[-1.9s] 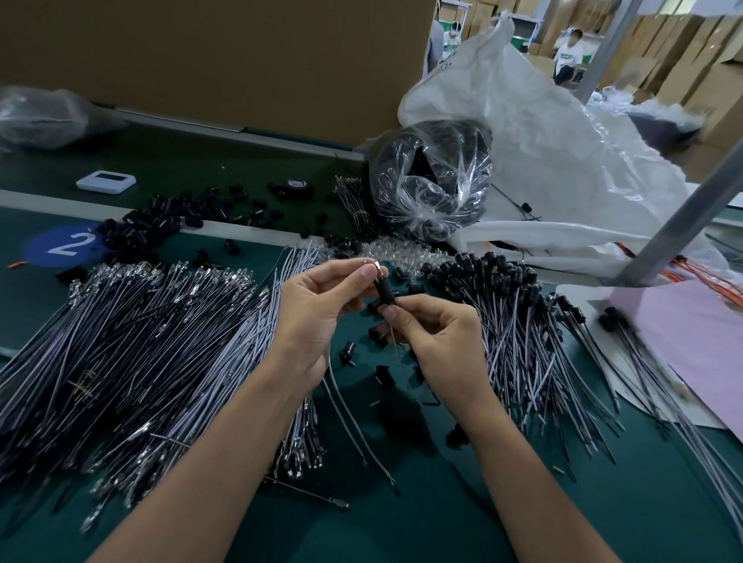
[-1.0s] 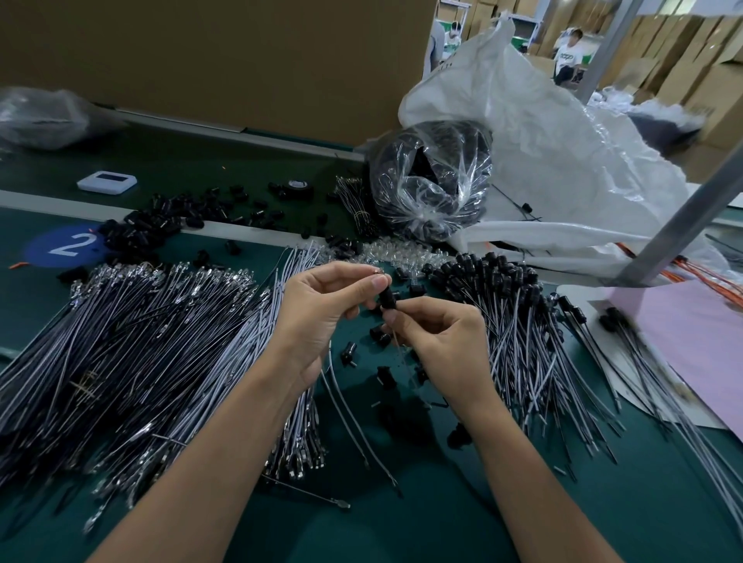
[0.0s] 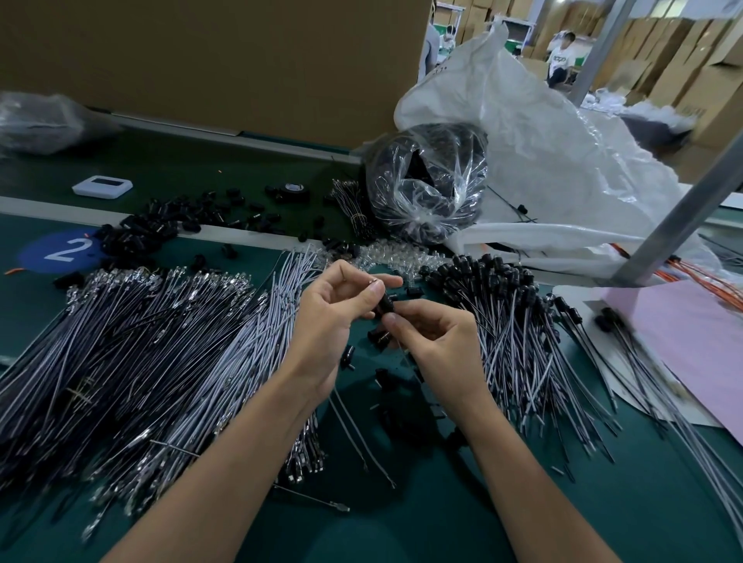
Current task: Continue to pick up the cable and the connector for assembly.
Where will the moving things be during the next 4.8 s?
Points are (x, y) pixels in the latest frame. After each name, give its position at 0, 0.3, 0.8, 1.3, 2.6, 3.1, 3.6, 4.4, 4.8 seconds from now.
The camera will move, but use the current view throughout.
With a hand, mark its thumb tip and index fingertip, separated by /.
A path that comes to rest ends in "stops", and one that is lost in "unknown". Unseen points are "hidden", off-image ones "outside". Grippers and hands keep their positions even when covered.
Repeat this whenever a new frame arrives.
black connector with two wires: (383, 305) (387, 307) (393, 286) (395, 282) (382, 281) (347, 280) (364, 290) (388, 310) (387, 311)
left hand: (383, 288)/(374, 290) (390, 289)/(381, 291) (409, 303)/(408, 283) (411, 300)/(409, 268) (396, 295)/(387, 272) (357, 292)/(357, 285) (371, 299)/(368, 288) (390, 323)/(390, 306) (392, 323)/(395, 302)
right hand: (383, 318)/(381, 313) (381, 317)/(378, 315) (392, 307)/(389, 309) (384, 310)/(386, 321) (374, 322)/(379, 336) (423, 277)/(409, 283) (413, 276)/(412, 272) (403, 307)/(407, 297) (397, 315)/(393, 299)

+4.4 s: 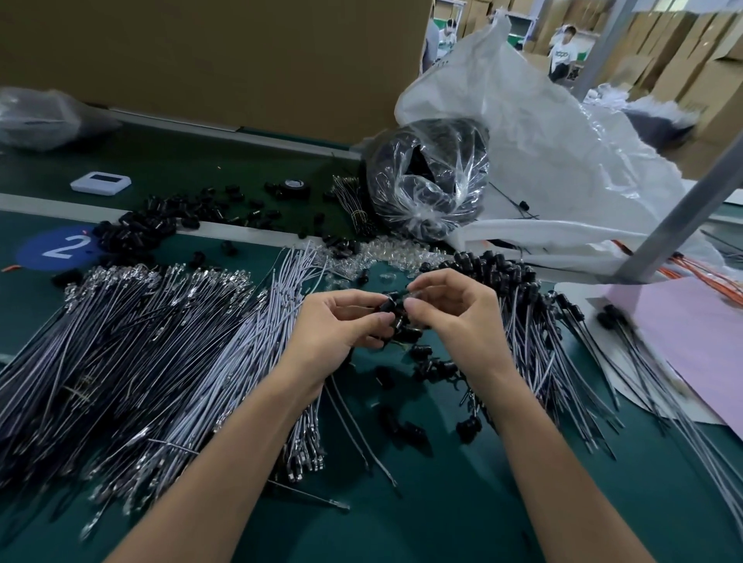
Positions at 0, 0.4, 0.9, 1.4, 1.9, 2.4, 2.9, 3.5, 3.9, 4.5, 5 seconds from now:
black connector with two wires: (389, 308) (388, 309) (401, 317) (403, 320) (404, 315) (402, 314) (548, 277) hidden hidden hidden hidden
grey wire with metal terminal: (359, 430) (359, 430) (359, 430) (359, 430) (359, 430) (359, 430) (359, 430) (359, 430) (360, 421) (400, 343) (396, 344)
small clear plastic cap: (404, 295) (399, 302) (408, 309) (411, 311) (410, 307) hidden hidden hidden hidden hidden hidden
left hand: (391, 321)/(391, 303) (393, 320)/(396, 299) (400, 330)/(402, 307) (405, 332)/(410, 314) (406, 325)/(410, 305) (405, 324)/(410, 305) (299, 234)/(343, 249) (254, 232)/(308, 247) (279, 236)/(321, 254) (219, 258)/(223, 243) (210, 314)/(209, 310)
right hand: (404, 304)/(408, 294) (398, 313)/(394, 296) (416, 302)/(410, 308) (412, 304)/(411, 310) (411, 303)/(410, 313) (407, 303)/(406, 313) (557, 254)/(539, 261) (325, 373)/(354, 379) (324, 363)/(344, 372) (396, 291)/(388, 287) (392, 291)/(385, 291)

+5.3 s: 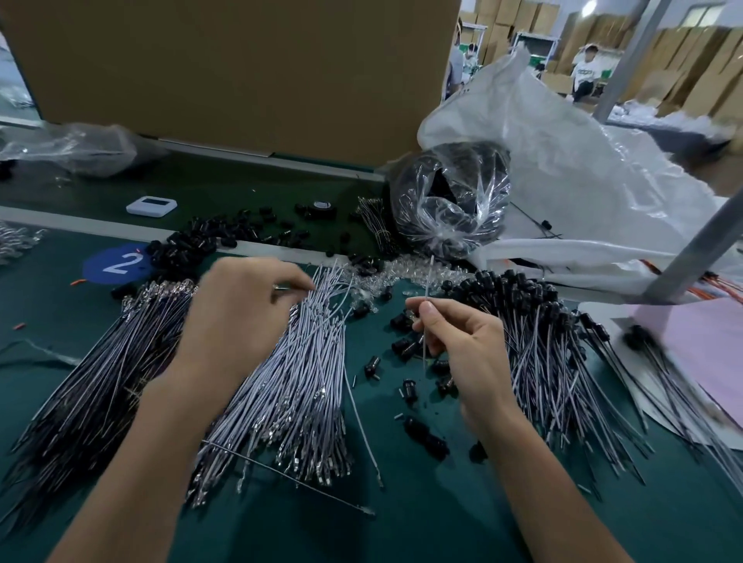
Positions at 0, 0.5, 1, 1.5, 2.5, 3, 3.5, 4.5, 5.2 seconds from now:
grey wire with metal terminal: (424, 331) (427, 343) (449, 318) (454, 309) (445, 307) (434, 314) (435, 319) (431, 323) (428, 318)
black wire with metal terminal: (279, 290) (414, 363) (455, 353) (450, 302) (437, 311) (429, 314) (411, 316) (419, 316) (418, 312)
black cylindrical connector: hidden hidden hidden hidden (387, 295) (414, 314) (378, 289) (405, 299) (411, 309)
left hand: (300, 294)/(313, 284) (382, 354)/(421, 359) (374, 314)/(401, 308) (403, 345)/(410, 337) (386, 300)/(392, 284) (408, 317)/(402, 284) (367, 286)/(365, 277) (394, 293)/(392, 279) (403, 298)/(411, 295)
right hand: (422, 306)/(407, 303) (413, 313)/(400, 312) (438, 305)/(438, 299) (448, 299)/(448, 297) (445, 309)/(440, 302) (426, 314)/(424, 310) (423, 312)/(423, 306) (418, 315)/(419, 310) (415, 315)/(419, 306)

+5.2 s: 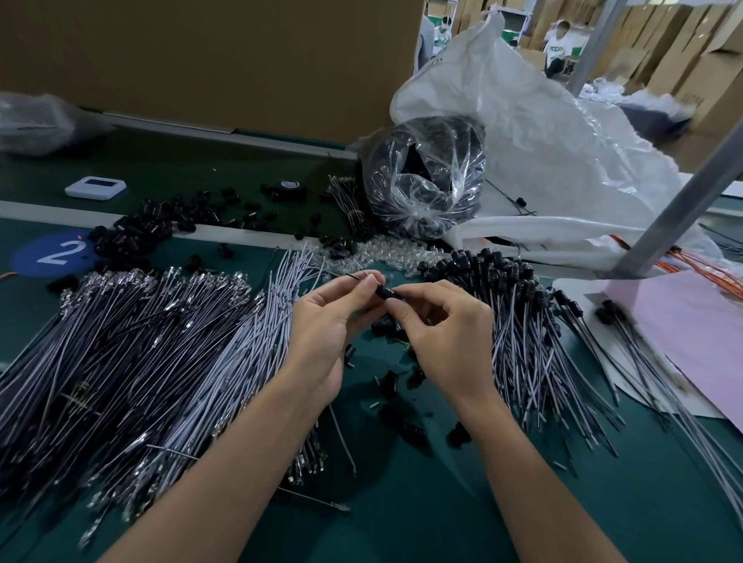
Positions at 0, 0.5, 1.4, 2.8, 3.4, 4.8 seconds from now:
grey wire with metal terminal: (402, 302) (396, 270) (410, 333) (407, 339) (407, 340) (416, 332)
black wire with metal terminal: (392, 296) (396, 273) (413, 336) (409, 341) (409, 342) (418, 334)
black cylindrical connector: (384, 293) (457, 264) (380, 278) (383, 280) (386, 284) (397, 282)
left hand: (375, 282)/(384, 278) (335, 274)/(336, 262) (388, 275)/(393, 263) (372, 268)/(387, 260) (378, 271)/(384, 263) (412, 302)/(411, 275)
right hand: (389, 299)/(393, 289) (458, 264)/(448, 255) (385, 304)/(381, 306) (387, 297)/(376, 297) (388, 298)/(380, 296) (400, 300)/(390, 289)

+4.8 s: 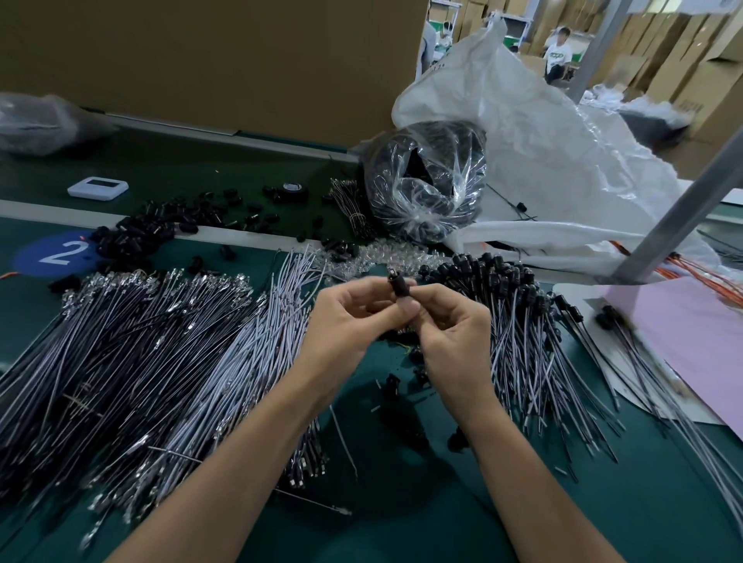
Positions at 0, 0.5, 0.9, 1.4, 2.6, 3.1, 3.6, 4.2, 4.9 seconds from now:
grey wire with metal terminal: (418, 335) (406, 325) (398, 317) (264, 326) (349, 332) hidden hidden hidden hidden
black wire with metal terminal: (420, 338) (409, 328) (400, 319) (266, 329) (351, 335) hidden hidden hidden hidden
black cylindrical connector: (399, 286) (394, 271) (384, 263) (297, 239) (382, 297) (390, 307) (394, 322) (410, 302) (529, 287)
small clear plastic cap: hidden hidden hidden hidden (398, 288) (402, 297) (396, 311) hidden hidden
left hand: (414, 306)/(414, 279) (409, 289)/(408, 260) (399, 280)/(398, 254) (308, 250)/(314, 244) (384, 310)/(388, 289) (387, 317)/(393, 295) (388, 332)/(396, 310) (404, 313)/(414, 296) (342, 248)/(364, 271)
right hand: (402, 304)/(393, 293) (391, 299)/(386, 300) (380, 304)/(377, 306) (432, 271)/(417, 267) (399, 297)/(398, 283) (404, 303)/(401, 291) (406, 319)/(398, 309) (410, 297)/(407, 291) (538, 261)/(538, 258)

